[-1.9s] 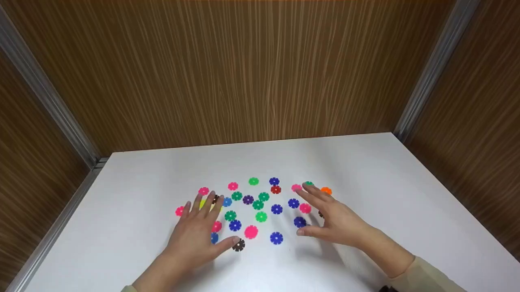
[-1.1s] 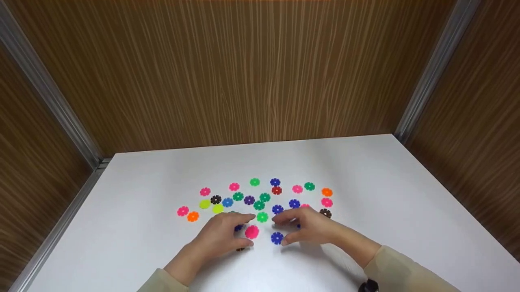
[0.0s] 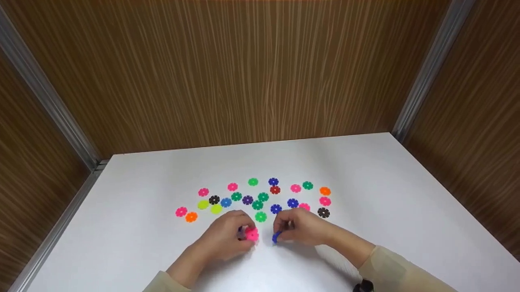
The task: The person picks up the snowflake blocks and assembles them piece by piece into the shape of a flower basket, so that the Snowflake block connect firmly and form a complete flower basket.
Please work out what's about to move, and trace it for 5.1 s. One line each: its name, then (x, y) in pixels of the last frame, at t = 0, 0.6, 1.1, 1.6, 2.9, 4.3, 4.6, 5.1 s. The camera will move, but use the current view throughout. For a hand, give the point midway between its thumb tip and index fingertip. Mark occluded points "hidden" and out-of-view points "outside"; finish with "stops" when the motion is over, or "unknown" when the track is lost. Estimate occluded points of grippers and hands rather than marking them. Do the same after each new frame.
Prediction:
pink snowflake block: (253, 235) (262, 233) (264, 235) (265, 235) (262, 227) (264, 226) (264, 226) (260, 223)
blue snowflake block: (276, 237) (275, 224) (273, 230) (272, 230) (270, 218) (269, 216) (268, 216) (264, 213)
light blue snowflake block: hidden hidden hidden hidden (286, 224) (274, 222) (275, 222) (269, 218)
left hand: (260, 235) (273, 231) (274, 233) (276, 233) (271, 224) (272, 225) (273, 223) (270, 221)
right hand: (281, 235) (280, 222) (279, 227) (279, 228) (290, 225) (278, 222) (280, 222) (287, 213)

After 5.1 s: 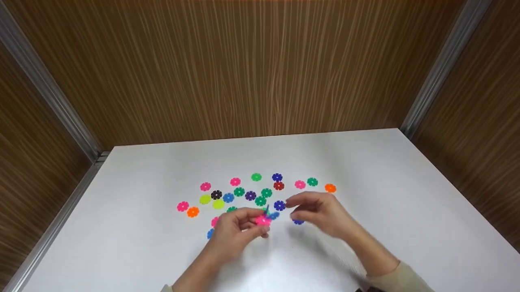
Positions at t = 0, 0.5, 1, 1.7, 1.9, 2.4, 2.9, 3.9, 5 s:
blue snowflake block: (267, 211) (265, 209) (268, 211) (265, 207) (266, 210) (264, 213) (256, 216) (253, 214) (257, 220)
light blue snowflake block: (273, 216) (271, 213) (275, 215) (273, 210) (274, 213) (274, 215) (264, 215) (261, 211) (264, 215)
dark blue snowflake block: (298, 220) (299, 221) (279, 215) (278, 216) (278, 219) (278, 221) (273, 217) stops
right hand: (291, 211) (298, 220) (282, 216) (282, 216) (283, 217) (284, 220) (293, 201) (283, 213) (283, 219)

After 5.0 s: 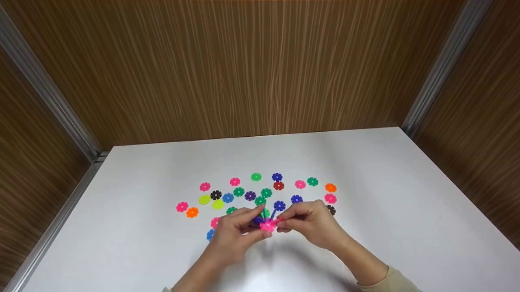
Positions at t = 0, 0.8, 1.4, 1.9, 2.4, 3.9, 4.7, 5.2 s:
pink snowflake block: (267, 226) (264, 223) (264, 223) (264, 222) (266, 226) (266, 218) stops
light blue snowflake block: (263, 216) (258, 214) (257, 214) (254, 215) stops
dark blue snowflake block: (273, 215) (268, 211) (266, 211) (261, 210) (261, 215) (258, 208) stops
pink snowflake block: (278, 221) (274, 216) (273, 215) (269, 211) (270, 215) (266, 206) stops
dark brown snowflake block: (331, 210) (329, 209) (293, 216) (275, 216) (275, 220) (274, 211) stops
pink snowflake block: (331, 198) (331, 198) (331, 198) (331, 198) (331, 198) (288, 214) (278, 211) (276, 214)
right hand: (282, 220) (331, 206) (298, 214) (280, 215) (280, 219) (288, 212) (282, 212) (280, 216)

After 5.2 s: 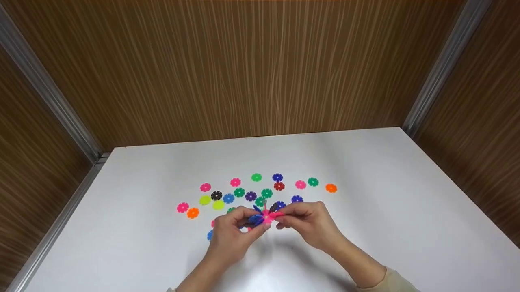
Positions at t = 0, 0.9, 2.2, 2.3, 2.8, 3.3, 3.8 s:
blue snowflake block: (258, 223) (255, 224) (260, 227) (262, 228) (265, 225) (268, 231) (264, 225)
dark blue snowflake block: (258, 210) (248, 212) (251, 216) (251, 216) (249, 217) (252, 221) (248, 217)
pink snowflake block: (266, 206) (254, 206) (256, 208) (256, 208) (253, 209) (256, 214) (252, 208)
dark brown snowflake block: (274, 208) (263, 205) (264, 204) (264, 204) (258, 205) (261, 207) (257, 204)
pink snowflake block: (276, 214) (268, 210) (272, 209) (272, 208) (267, 203) (270, 208) (264, 203)
dark blue snowflake block: (279, 205) (279, 205) (275, 213) (275, 212) (273, 211) (274, 215) (270, 209)
left hand: (272, 218) (267, 209) (272, 213) (271, 213) (265, 212) (270, 217) (265, 211)
right hand: (280, 216) (292, 196) (280, 211) (280, 210) (280, 208) (277, 213) (300, 191)

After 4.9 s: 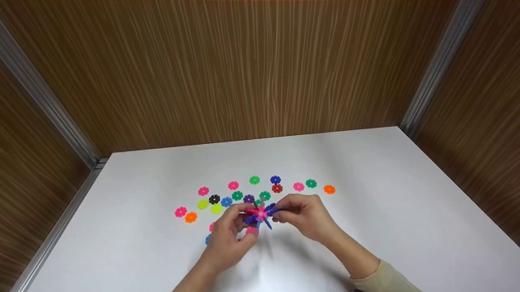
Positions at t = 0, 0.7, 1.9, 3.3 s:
right hand: (277, 210) (277, 216) (279, 211) (331, 185)

